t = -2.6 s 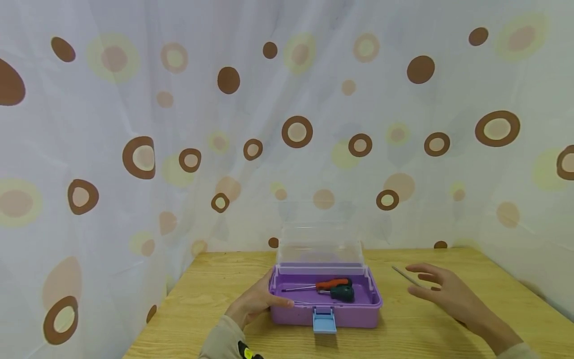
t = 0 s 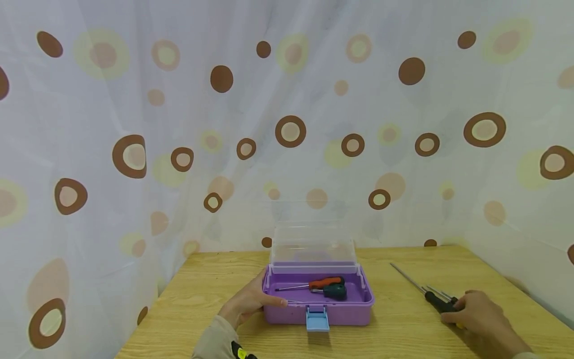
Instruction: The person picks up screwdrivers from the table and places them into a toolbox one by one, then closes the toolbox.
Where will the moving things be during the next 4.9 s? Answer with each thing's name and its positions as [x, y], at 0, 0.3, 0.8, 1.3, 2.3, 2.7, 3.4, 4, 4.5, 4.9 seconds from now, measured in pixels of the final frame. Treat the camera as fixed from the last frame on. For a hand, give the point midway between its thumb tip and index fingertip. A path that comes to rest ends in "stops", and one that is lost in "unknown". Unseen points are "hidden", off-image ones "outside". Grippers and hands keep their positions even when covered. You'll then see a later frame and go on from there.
long black and yellow screwdriver: [433, 299] [433, 299] [432, 291] [435, 283] [434, 270] [433, 267] [409, 270] [352, 269] [339, 277] [334, 286]
right hand: [446, 312] [448, 313] [448, 303] [455, 284] [461, 269] [461, 263] [430, 269] [373, 257] [356, 270] [352, 276]

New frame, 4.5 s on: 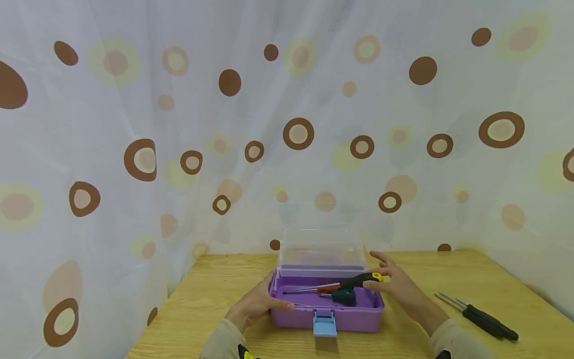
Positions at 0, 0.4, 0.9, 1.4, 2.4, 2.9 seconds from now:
long black and yellow screwdriver: [347, 282] [343, 291] [340, 293] [340, 303] stops
right hand: [365, 275] [361, 280] [357, 286] [359, 282] [363, 275] [381, 272]

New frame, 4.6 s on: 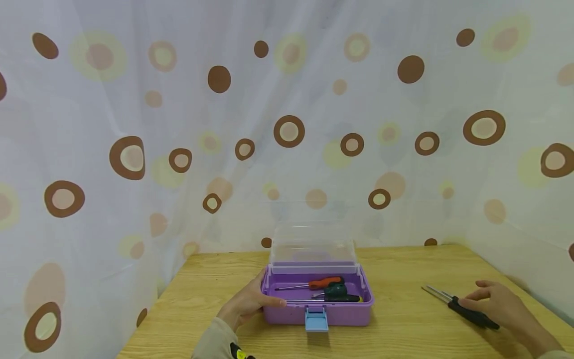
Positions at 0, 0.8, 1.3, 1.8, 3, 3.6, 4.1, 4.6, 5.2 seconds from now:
slim black screwdriver: [452, 305] [452, 306] [453, 303] [451, 295] [417, 271] [389, 258] [366, 255] [358, 252] [344, 252]

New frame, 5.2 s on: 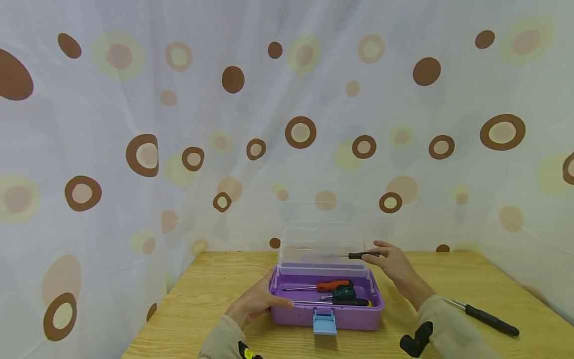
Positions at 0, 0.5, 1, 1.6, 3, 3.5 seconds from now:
slim black screwdriver: [353, 255] [344, 259] [340, 265] stops
right hand: [367, 254] [357, 257] [353, 251] [362, 254] [391, 262] [406, 270]

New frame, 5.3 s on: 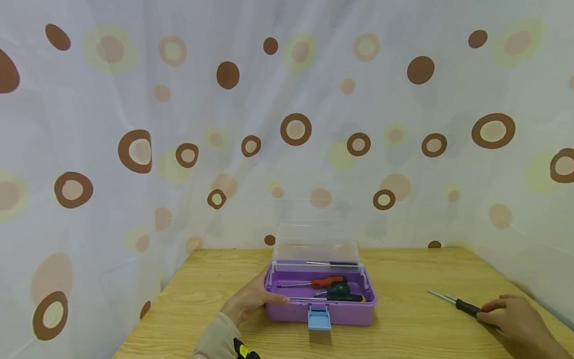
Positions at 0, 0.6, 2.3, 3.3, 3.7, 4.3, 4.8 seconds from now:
dark green handled screwdriver: [463, 305] hidden [451, 276] [418, 267] [409, 264] [395, 262] [382, 261]

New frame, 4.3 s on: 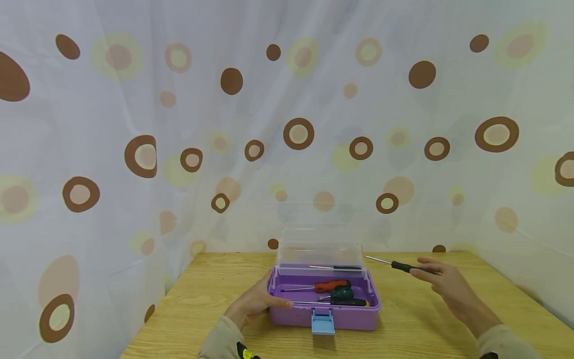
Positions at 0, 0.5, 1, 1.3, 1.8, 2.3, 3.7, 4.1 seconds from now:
dark green handled screwdriver: [398, 265] [386, 264] [365, 262] [356, 259] [341, 264] [335, 263] [339, 265] [339, 265]
right hand: [412, 269] [400, 266] [379, 262] [369, 259] [355, 259] [348, 259] [357, 254] unknown

